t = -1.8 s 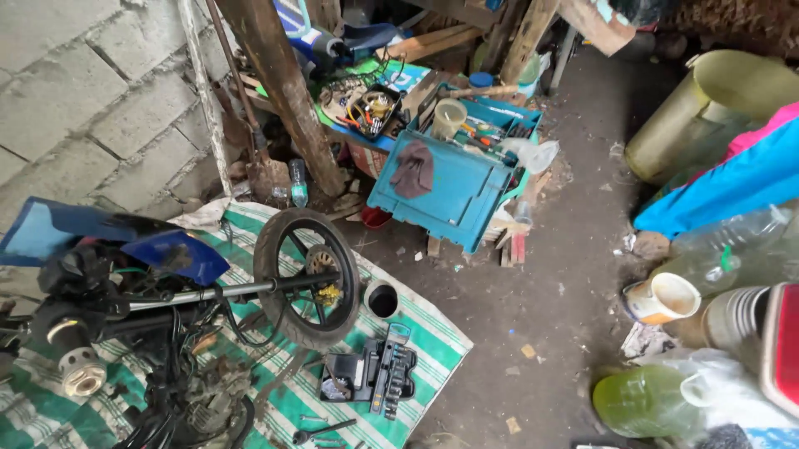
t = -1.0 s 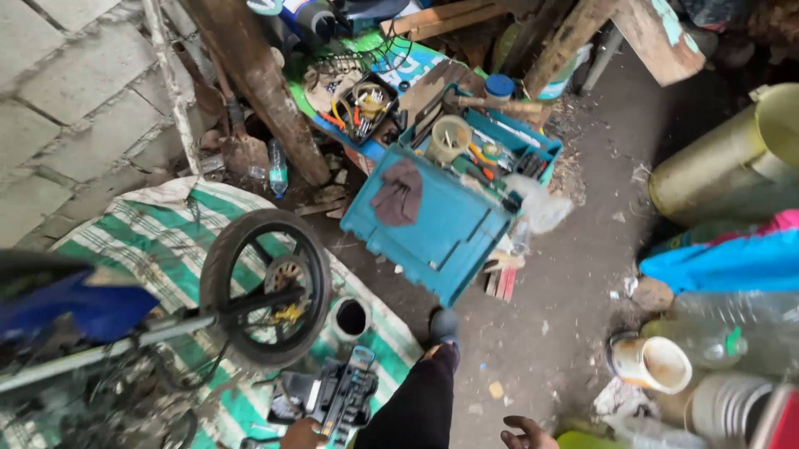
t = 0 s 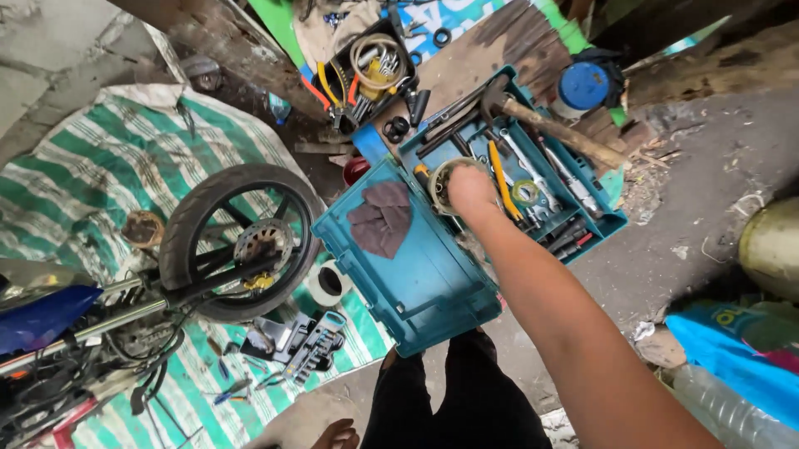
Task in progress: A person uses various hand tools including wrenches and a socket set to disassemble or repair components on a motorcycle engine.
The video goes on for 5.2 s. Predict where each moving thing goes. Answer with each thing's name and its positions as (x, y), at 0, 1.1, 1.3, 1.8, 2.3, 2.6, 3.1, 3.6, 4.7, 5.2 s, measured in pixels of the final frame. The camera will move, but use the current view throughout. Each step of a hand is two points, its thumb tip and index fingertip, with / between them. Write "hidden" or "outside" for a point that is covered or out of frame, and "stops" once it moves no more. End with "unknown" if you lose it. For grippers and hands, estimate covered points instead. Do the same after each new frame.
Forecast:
translucent plastic cup of sockets: (447, 185) (447, 185) (447, 185) (447, 185) (447, 185) (447, 185) (447, 185) (466, 177) (467, 187) (471, 204)
long silver socket: hidden (437, 302) (433, 347) (431, 390) (431, 387) (430, 377) hidden hidden hidden hidden
large chrome socket: hidden hidden hidden hidden (460, 191) (502, 189) (502, 203) (541, 221) (521, 230) (532, 243)
left hand: (355, 428)/(355, 419) (433, 303)/(429, 293) (422, 339)/(422, 331) (430, 340)/(434, 346) (426, 340)/(431, 346) (427, 329)/(431, 335) (449, 240)/(430, 242) (479, 192)/(478, 171) (471, 214)/(458, 180) (461, 192)/(472, 181)
right hand: (458, 183)/(460, 186) (483, 248)/(474, 237) (468, 213)/(451, 190) (456, 204)/(459, 205) (463, 202)/(457, 189) (513, 192)/(506, 182) (519, 206)/(517, 199) (553, 222)/(557, 215) (531, 234)/(538, 225) (540, 248)/(548, 240)

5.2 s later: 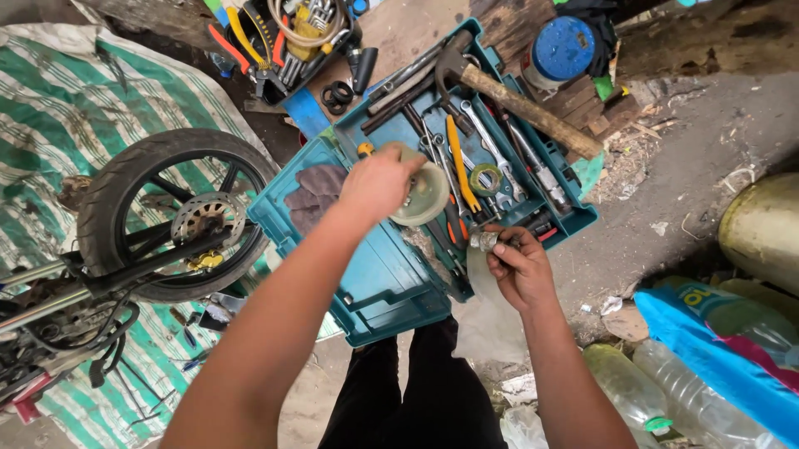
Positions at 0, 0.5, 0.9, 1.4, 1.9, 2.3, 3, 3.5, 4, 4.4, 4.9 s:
translucent plastic cup of sockets: (419, 190) (416, 182) (422, 177) (407, 187) (415, 175) (397, 157) stops
large chrome socket: (484, 241) (472, 257) (469, 260) (473, 268) (474, 272) (477, 273) (429, 183) hidden hidden hidden hidden
slim dark metal tool bit: hidden hidden hidden hidden hidden hidden (377, 291) (345, 335) (404, 351) hidden hidden
clear plastic bag: (492, 312) (492, 312) (492, 312) (492, 312) (492, 312) (492, 312) (492, 312) (492, 312) (494, 310) (445, 301) (447, 311)
left hand: (408, 177)/(422, 161) (395, 169)/(397, 152) (432, 218)/(395, 187) (375, 199)/(375, 162) (403, 166)/(412, 152) (374, 146)/(371, 131) (390, 285)/(391, 280) (357, 327)/(359, 324) (420, 343)/(418, 340) (428, 325)/(418, 310) (417, 355)/(414, 342)
right hand: (493, 247)/(503, 237) (484, 262)/(492, 252) (482, 266)/(490, 257) (484, 274)/(493, 266) (485, 279)/(493, 272) (488, 280)/(497, 272) (436, 194)/(449, 169) (473, 272)/(521, 229) (503, 314)/(509, 288) (430, 342)/(435, 302) (459, 293)/(471, 278)

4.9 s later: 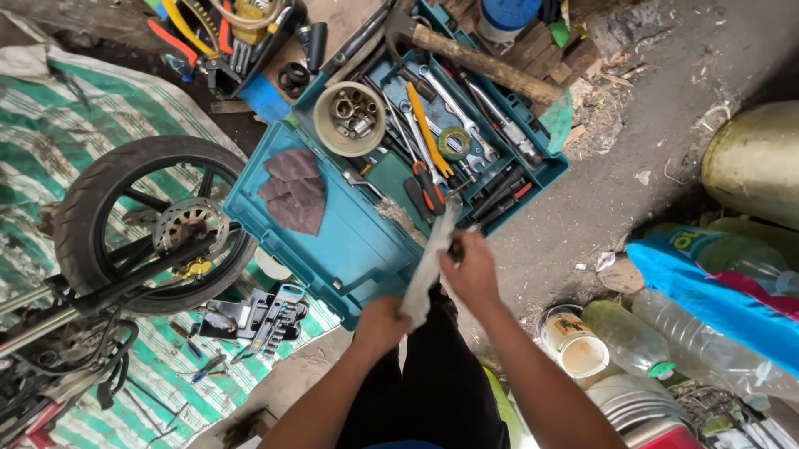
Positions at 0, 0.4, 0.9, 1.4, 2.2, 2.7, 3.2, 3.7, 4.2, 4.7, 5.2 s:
clear plastic bag: (426, 272) (456, 295) (390, 338) (318, 257) (333, 258) stops
pair of screwdrivers with orange and black handles: (423, 193) (423, 193) (423, 193) (423, 193) (490, 152) (462, 132) stops
flat green plastic case: (396, 182) (396, 182) (396, 182) (396, 182) (396, 182) (396, 182) (396, 182) (419, 179) (558, 203) (504, 276) (498, 308)
left hand: (406, 324)/(403, 312) (458, 375)/(465, 357) (397, 332)/(380, 312) (330, 262)/(309, 263) (307, 273)/(297, 276) (331, 280)/(319, 283) (363, 287)/(339, 273) (412, 274)/(399, 251) (417, 250)/(401, 231) (418, 236)/(408, 207) (400, 296)/(399, 285)
right hand: (438, 256)/(449, 239) (451, 262)/(459, 234) (389, 341)/(388, 338) (406, 250)/(421, 231) (479, 177)/(496, 145) (447, 176)/(454, 156) (416, 211)/(439, 182) (426, 202)/(444, 181) (554, 218)/(571, 203) (497, 291)/(516, 277) (488, 320)/(503, 301)

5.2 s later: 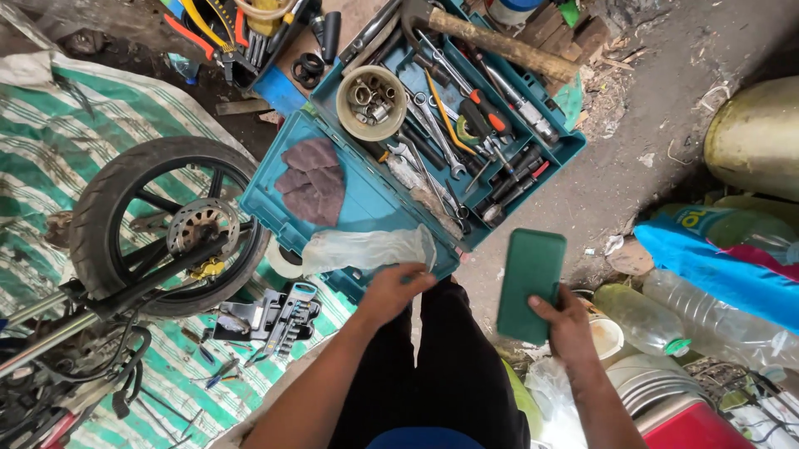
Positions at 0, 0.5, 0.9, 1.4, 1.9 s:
flat green plastic case: (531, 286) (377, 316) (377, 342) (369, 345) (367, 354)
large silver combination wrench: (431, 187) (426, 179) (425, 172) (453, 159) (456, 192)
left hand: (431, 280)/(427, 270) (376, 313)/(380, 297) (374, 343)/(376, 335) (367, 344)/(368, 338) (368, 353)/(366, 349)
right hand: (520, 298)/(531, 280) (441, 216)/(445, 215) (449, 204)/(454, 207) (474, 187)/(472, 179) (485, 226)/(483, 222)

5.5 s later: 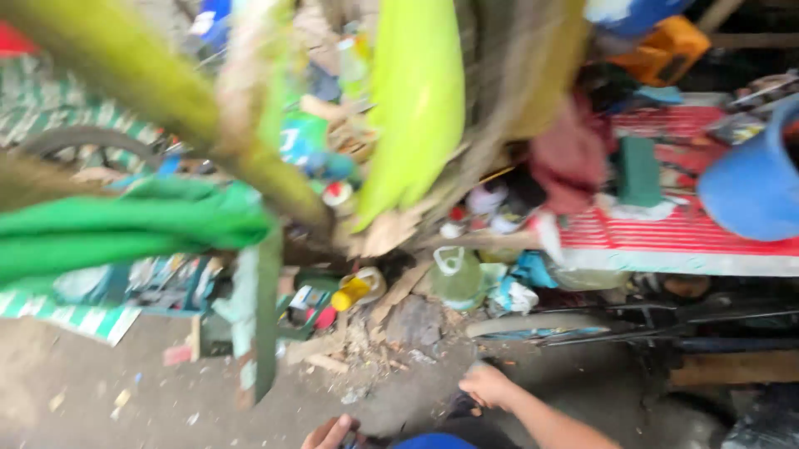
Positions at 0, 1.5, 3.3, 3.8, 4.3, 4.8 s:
slim dark metal tool bit: hidden outside hidden hidden hidden (21, 207)
yellow hex key set with coiled clear tube: hidden (0, 139) (165, 112) (189, 122) (144, 75) (168, 125)
left hand: (361, 439)/(346, 414) outside unknown
right hand: (464, 387)/(476, 401) outside/(3, 358) (208, 151)/(218, 138) (217, 160)/(228, 151) (175, 107)/(186, 102) (182, 150)/(203, 144)

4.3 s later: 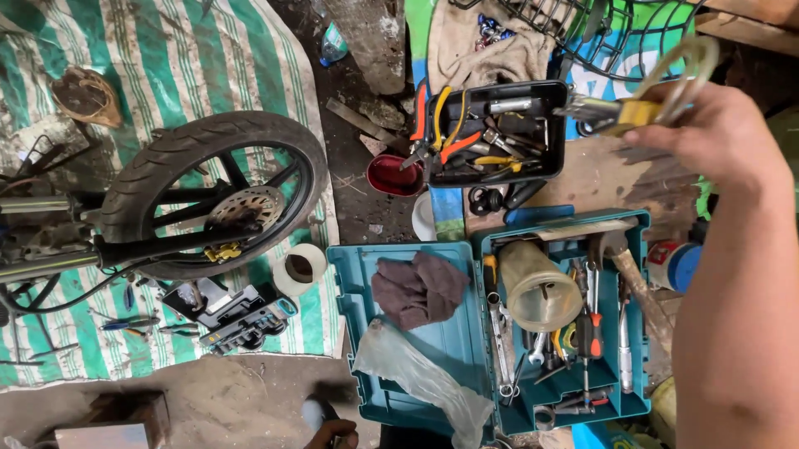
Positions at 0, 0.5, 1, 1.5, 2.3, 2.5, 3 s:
slim dark metal tool bit: hidden (337, 372) hidden hidden (396, 306) (371, 364) (326, 422)
yellow hex key set with coiled clear tube: (655, 100) (676, 202) (658, 298) (669, 313) (578, 191) (515, 128) (504, 145)
orange-handled pliers: (432, 138) (432, 138) (424, 145) (385, 177) (482, 130) stops
left hand: (355, 434)/(354, 425) (361, 362)/(360, 368) (404, 155)/(400, 153) (359, 197)/(357, 190) (413, 298)/(412, 290) (388, 357)/(388, 351) (344, 413)/(344, 404)
right hand: (634, 138)/(636, 112) (636, 222)/(671, 198) (615, 315)/(651, 293) (622, 324)/(658, 308) (556, 213)/(565, 201) (520, 148)/(516, 142) (624, 271)/(622, 271)

